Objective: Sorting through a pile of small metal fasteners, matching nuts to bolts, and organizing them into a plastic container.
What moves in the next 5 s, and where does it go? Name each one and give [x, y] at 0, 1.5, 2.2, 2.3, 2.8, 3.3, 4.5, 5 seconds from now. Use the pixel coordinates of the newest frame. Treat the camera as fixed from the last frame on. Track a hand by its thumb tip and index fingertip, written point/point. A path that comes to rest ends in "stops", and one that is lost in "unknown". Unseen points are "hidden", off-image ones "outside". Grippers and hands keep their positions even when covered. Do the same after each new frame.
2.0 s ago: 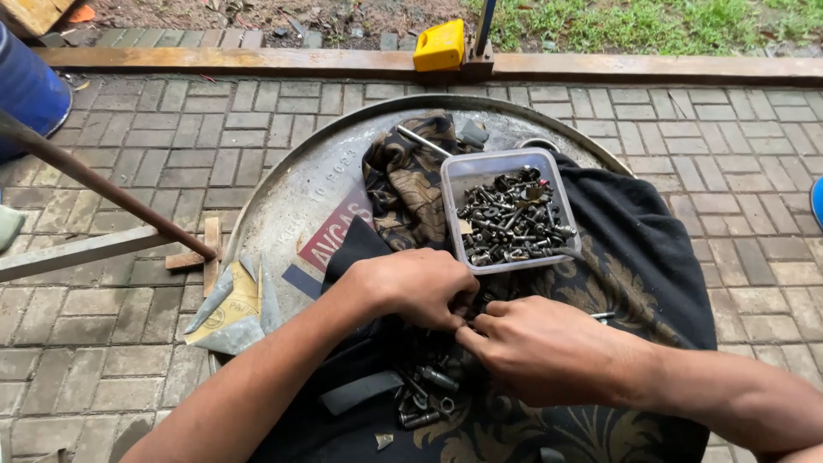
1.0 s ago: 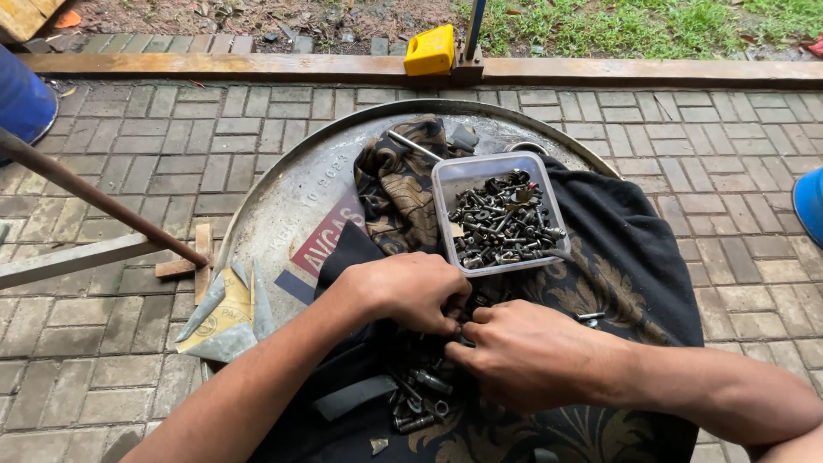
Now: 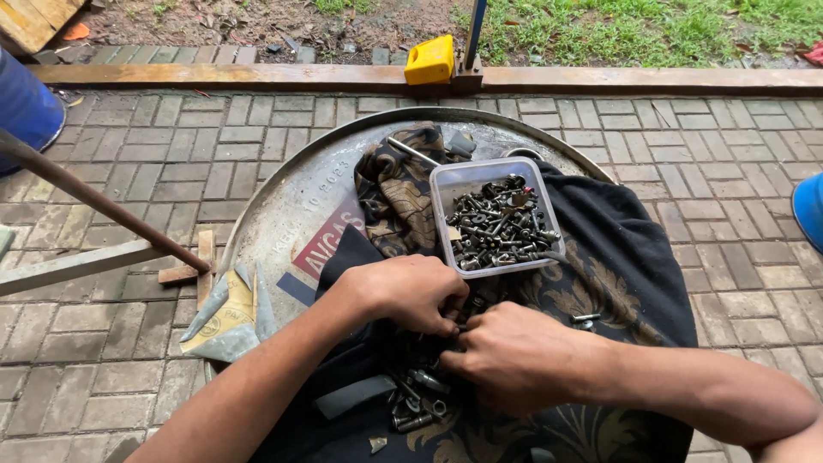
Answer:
right hand: [478, 380]/[470, 364] [477, 361]/[475, 348] [477, 395]/[467, 375] [479, 380]/[470, 358] [477, 391]/[468, 371] [483, 384]/[473, 369] [486, 358]/[476, 344] [483, 372]/[467, 353]

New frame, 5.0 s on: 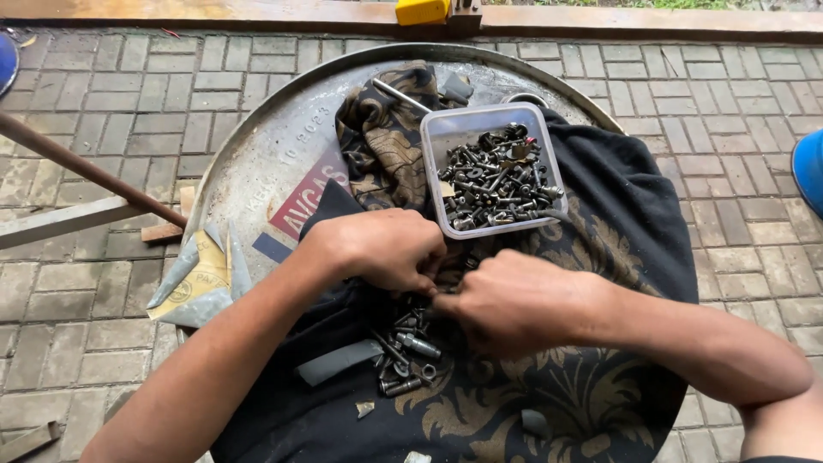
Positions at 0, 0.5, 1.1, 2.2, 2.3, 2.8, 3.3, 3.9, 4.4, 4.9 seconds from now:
right hand: [474, 331]/[458, 311] [470, 335]/[454, 321] [468, 316]/[453, 292] [468, 306]/[440, 280] [464, 333]/[436, 309] [472, 338]/[450, 316] [482, 323]/[466, 310] [478, 326]/[462, 316] [481, 333]/[476, 297] [480, 333]/[474, 319]

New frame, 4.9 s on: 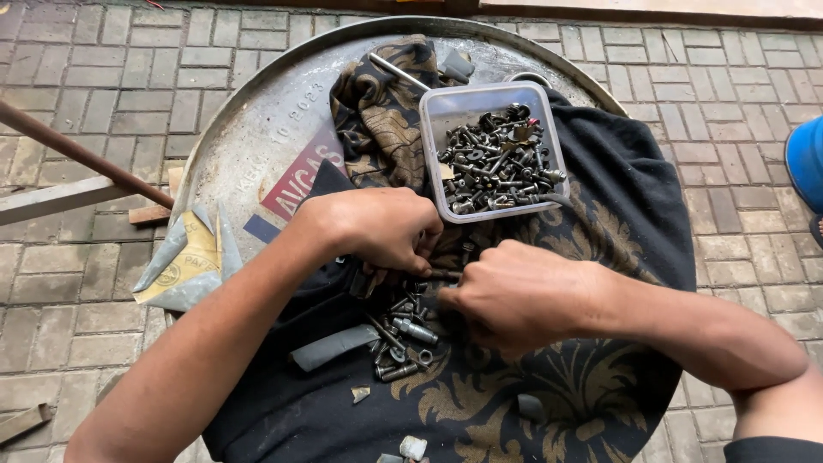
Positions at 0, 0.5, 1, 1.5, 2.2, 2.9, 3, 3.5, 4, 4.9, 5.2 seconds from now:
small brush with silver handle: [399, 71] [399, 71] [399, 71] [399, 71] [399, 71] [399, 71] [399, 71] [399, 71] [391, 77] [476, 81] [471, 91]
left hand: [430, 266]/[416, 258] [429, 264]/[414, 259] [431, 264]/[419, 257] [427, 266]/[415, 259] [431, 269]/[417, 259] [423, 270]/[417, 256] [423, 269]/[417, 256] [390, 143]/[391, 143] [363, 94]/[362, 76] [502, 153]/[478, 145] [512, 154]/[481, 141]
right hand: [479, 322]/[473, 308] [472, 330]/[456, 310] [464, 330]/[452, 306] [463, 328]/[457, 296] [458, 324]/[460, 294] [454, 329]/[457, 304] [453, 318]/[459, 297] [454, 318]/[460, 300] [458, 324]/[463, 301] [485, 229]/[517, 209] [483, 180]/[476, 182]

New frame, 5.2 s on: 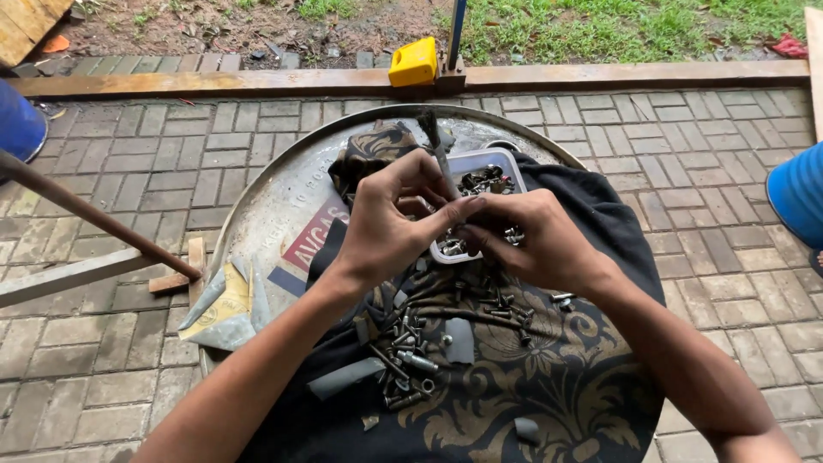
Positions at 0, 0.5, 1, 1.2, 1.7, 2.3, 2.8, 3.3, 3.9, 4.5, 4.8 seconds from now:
small brush with silver handle: [441, 161] [436, 162] [438, 160] [432, 151] [449, 157] [450, 182] [446, 161] [446, 168] [426, 230] [403, 280] [406, 272]
left hand: [478, 203]/[454, 196] [418, 138]/[408, 131] [386, 115]/[390, 123] [369, 113]/[391, 126] [396, 141]/[407, 118] [424, 171]/[429, 152] [384, 142]/[382, 138] [404, 149]/[401, 141] [286, 91]/[334, 122] [418, 160]/[407, 192] [434, 223]/[415, 234]
right hand: [461, 225]/[456, 227] [474, 193]/[472, 193] [479, 192]/[477, 188] [481, 187]/[477, 186] [483, 181]/[474, 183] [472, 197]/[470, 194] [488, 181]/[479, 178] [474, 193]/[468, 182] [477, 194]/[462, 195] [444, 256]/[448, 255] [441, 250]/[444, 249]

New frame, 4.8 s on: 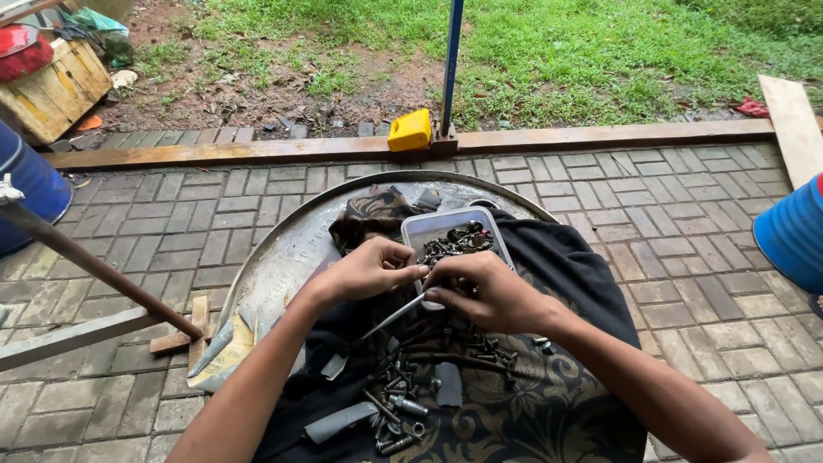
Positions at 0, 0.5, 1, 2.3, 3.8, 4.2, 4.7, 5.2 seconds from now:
small brush with silver handle: [395, 315] [365, 321] hidden [674, 217] hidden hidden hidden hidden
left hand: [421, 272]/[404, 282] [416, 291]/[416, 296] [420, 293]/[419, 300] [417, 299]/[412, 310] [415, 355]/[395, 361] [410, 354]/[395, 360] [391, 335]/[372, 340] [394, 336]/[375, 338]
right hand: [424, 294]/[427, 293] [397, 284]/[397, 295] [620, 146]/[502, 136] [425, 339]/[420, 340] [454, 385]/[442, 373] [444, 400]/[435, 394] [438, 321]/[436, 317] [454, 339]/[446, 336]

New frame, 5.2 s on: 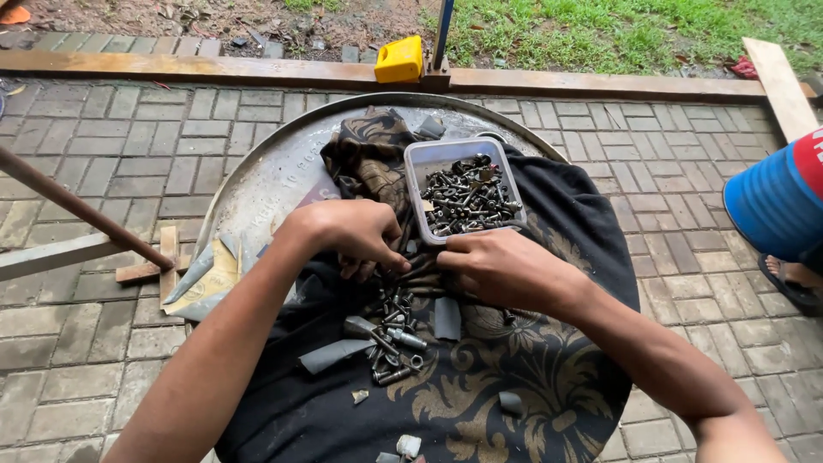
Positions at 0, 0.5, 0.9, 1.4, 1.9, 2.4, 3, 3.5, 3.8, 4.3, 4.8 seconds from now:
small folded gray sandpaper piece: [446, 318] [446, 318] [446, 318] [446, 318] [446, 318] [446, 318] [464, 298] [473, 221] [451, 244] [451, 258] [454, 256]
small metal bolt: hidden hidden hidden hidden [458, 245] [452, 248] [437, 247] [443, 248] [439, 251] hidden hidden
left hand: [400, 268]/[378, 269] [401, 266]/[379, 268] [400, 266]/[379, 270] [403, 265]/[380, 268] [453, 292]/[459, 240] [452, 260]/[451, 240] [435, 257]/[438, 241] [440, 257]/[444, 245] [446, 266]/[440, 249] [450, 272]/[442, 255] [450, 272]/[447, 259]
right hand: [461, 274]/[453, 271] [457, 318]/[446, 302] [457, 315]/[449, 300] [459, 326]/[443, 309] [467, 259]/[469, 240] [452, 248]/[470, 251] [462, 315]/[464, 310] [470, 219]/[469, 210] [456, 261]/[460, 252] [459, 288]/[450, 277] [461, 284]/[451, 272]

